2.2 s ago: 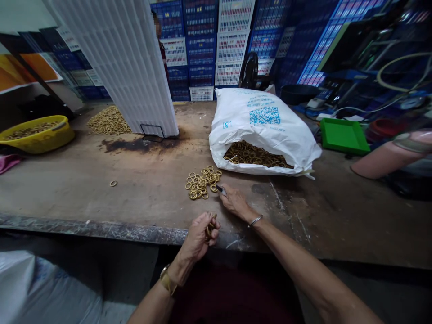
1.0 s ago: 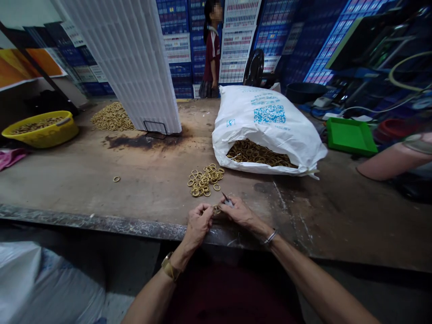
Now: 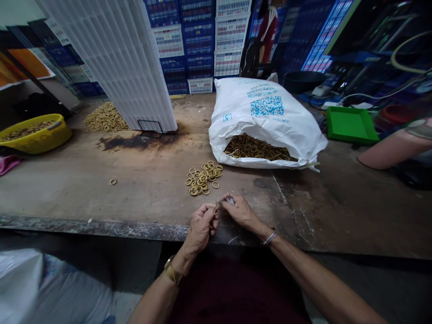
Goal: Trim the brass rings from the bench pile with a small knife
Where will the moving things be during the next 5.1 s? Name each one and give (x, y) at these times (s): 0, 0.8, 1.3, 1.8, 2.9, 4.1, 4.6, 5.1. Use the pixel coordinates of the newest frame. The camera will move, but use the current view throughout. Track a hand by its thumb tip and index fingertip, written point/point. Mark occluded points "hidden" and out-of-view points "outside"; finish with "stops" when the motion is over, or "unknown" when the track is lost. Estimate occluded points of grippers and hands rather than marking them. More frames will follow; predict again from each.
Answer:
small knife: (229, 200) (221, 205) (218, 182) (230, 187) (224, 191) (221, 210) (221, 209) (225, 199)
brass ring: (215, 184) (215, 184) (215, 184) (220, 193) (210, 202) (214, 211) stops
left hand: (215, 206)/(216, 211) (219, 213)/(220, 219) (209, 207)/(210, 217) (209, 206)/(207, 212) (216, 205)/(219, 204) (216, 205)/(217, 210) (214, 205)/(215, 209) (215, 212)/(216, 215)
right hand: (222, 204)/(221, 207) (224, 208)/(220, 210) (216, 185)/(217, 181) (220, 194)/(222, 194) (217, 200)/(220, 204) (224, 214)/(221, 215) (224, 212)/(221, 214) (228, 204)/(227, 206)

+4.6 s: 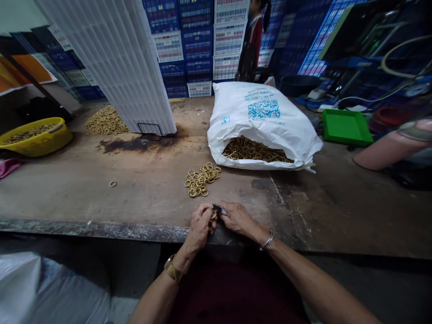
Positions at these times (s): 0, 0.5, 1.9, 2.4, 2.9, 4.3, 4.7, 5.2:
small knife: (220, 210) (224, 200) (226, 206) (221, 176) (219, 184) (244, 178) (239, 186) (232, 197)
small pile of brass rings: (202, 179) (202, 179) (202, 179) (202, 179) (200, 180) (225, 194) (218, 188) (218, 188)
brass ring: hidden hidden hidden hidden hidden (233, 183) (225, 191) (221, 194)
right hand: (223, 213)/(220, 215) (226, 205)/(225, 207) (226, 205)/(225, 205) (218, 177)/(216, 171) (218, 185)/(215, 184) (236, 182)/(234, 180) (228, 190)/(227, 189) (222, 198)/(220, 190)

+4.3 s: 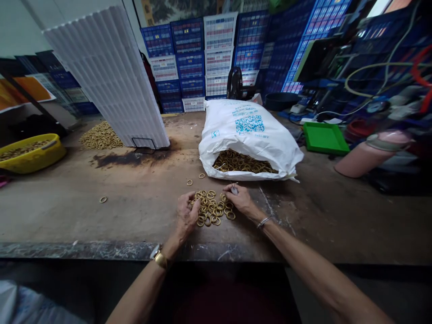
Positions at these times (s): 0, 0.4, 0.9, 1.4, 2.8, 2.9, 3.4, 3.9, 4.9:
small knife: (234, 190) (228, 198) (222, 209) (228, 202) (223, 200) (224, 201) (214, 215) (219, 203) (217, 205)
small pile of brass rings: (212, 207) (202, 202) stops
brass ring: (223, 195) (214, 203) (211, 207) hidden hidden hidden hidden hidden hidden
brass ring: hidden hidden hidden (218, 201) (213, 211) (213, 210) (207, 214) (208, 209) hidden
left hand: (198, 201)/(197, 194) (214, 205)/(213, 206) (210, 202)/(208, 202) (207, 204)/(205, 203) (214, 212)/(213, 216) (212, 211)/(212, 215) (209, 210)/(209, 214) (205, 208)/(206, 213) (205, 215)/(203, 220)
right hand: (226, 194)/(224, 192) (217, 203)/(217, 202) (211, 211)/(210, 203) (217, 204)/(215, 200) (213, 203)/(213, 208) (214, 204)/(214, 208) (218, 218)/(215, 221) (209, 206)/(211, 212) (207, 211)/(209, 213)

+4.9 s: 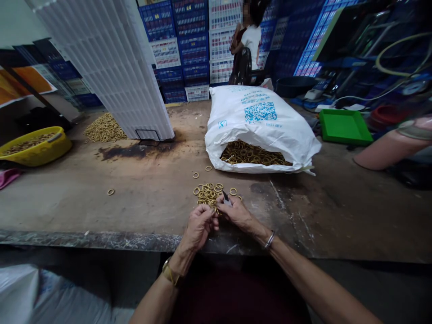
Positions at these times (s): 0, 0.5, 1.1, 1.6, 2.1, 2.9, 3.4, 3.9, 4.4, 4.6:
small knife: (226, 199) (224, 206) (224, 200) (227, 195) (221, 211) (209, 170) (205, 167) (217, 196) (223, 211) (225, 209)
brass ring: (209, 168) (209, 168) (209, 168) (209, 168) (209, 168) hidden hidden (208, 195) (212, 216) (214, 217)
left hand: (214, 209)/(211, 214) (211, 205)/(211, 210) (217, 209)/(215, 215) (214, 209)/(214, 213) (215, 210)/(213, 212) (188, 211)/(186, 216) (181, 206)/(185, 214) (198, 202)/(199, 202) (211, 215)/(211, 217) (213, 216)/(213, 220)
right hand: (216, 205)/(218, 207) (217, 208)/(218, 211) (214, 203)/(218, 209) (216, 200)/(218, 205) (220, 214)/(220, 219) (212, 174)/(210, 170) (207, 169)/(209, 166) (210, 199)/(208, 200) (214, 213)/(214, 215) (214, 212)/(215, 215)

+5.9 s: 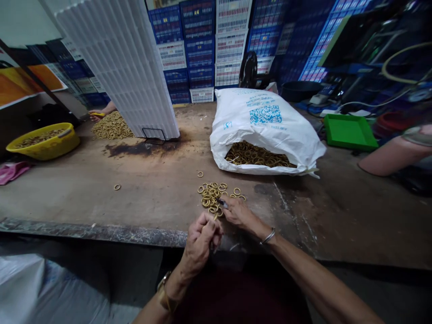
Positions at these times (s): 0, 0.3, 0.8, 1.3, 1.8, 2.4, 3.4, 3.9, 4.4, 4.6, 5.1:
small knife: (223, 203) (206, 175) (200, 170) (215, 201) (224, 204) (226, 207) (225, 206) (239, 186) (236, 194) (227, 204) (225, 204)
brass ring: (200, 174) (200, 174) (200, 175) (205, 207) (215, 211) (216, 215) (217, 215) hidden hidden hidden hidden
brass ring: hidden hidden hidden hidden hidden hidden hidden hidden (228, 196) (216, 207) (214, 210)
handful of brass rings: hidden (194, 224) (186, 220) hidden hidden hidden hidden (207, 228) (212, 227) hidden hidden
left hand: (212, 215)/(214, 226) (196, 209)/(197, 215) (187, 208)/(190, 211) (203, 204)/(203, 208) (214, 212)/(214, 215) (217, 214)/(216, 219) (217, 216)/(216, 221) (210, 212)/(213, 211) (216, 209)/(215, 209) (214, 208)/(213, 210) (216, 211)/(217, 217)
right hand: (223, 206)/(219, 207) (205, 178)/(205, 177) (202, 173)/(200, 169) (206, 205)/(207, 208) (215, 206)/(217, 214) (218, 208)/(218, 211) (227, 210)/(224, 211) (237, 190)/(236, 186) (229, 197)/(230, 197) (218, 206)/(221, 207) (216, 207)/(217, 210)

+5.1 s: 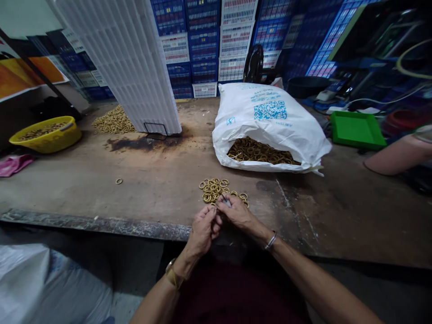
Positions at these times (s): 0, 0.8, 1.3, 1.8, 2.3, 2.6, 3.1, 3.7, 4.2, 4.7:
small knife: (226, 201) (223, 213) (233, 178) (228, 175) (223, 198) (223, 196) (227, 194) (218, 210) (227, 178) (231, 179)
left hand: (217, 207)/(218, 213) (216, 207)/(216, 214) (208, 208)/(210, 215) (209, 205)/(210, 209) (212, 201)/(213, 205) (213, 204)/(214, 205) (213, 205)/(212, 210) (210, 206)/(209, 213) (208, 207)/(209, 212) (208, 207)/(206, 207)
right hand: (217, 203)/(218, 206) (224, 216)/(223, 219) (232, 183)/(230, 181) (228, 180)/(227, 179) (215, 201)/(216, 202) (213, 199)/(215, 202) (217, 199)/(217, 202) (219, 211)/(217, 215) (226, 182)/(227, 180) (227, 184)/(225, 183)

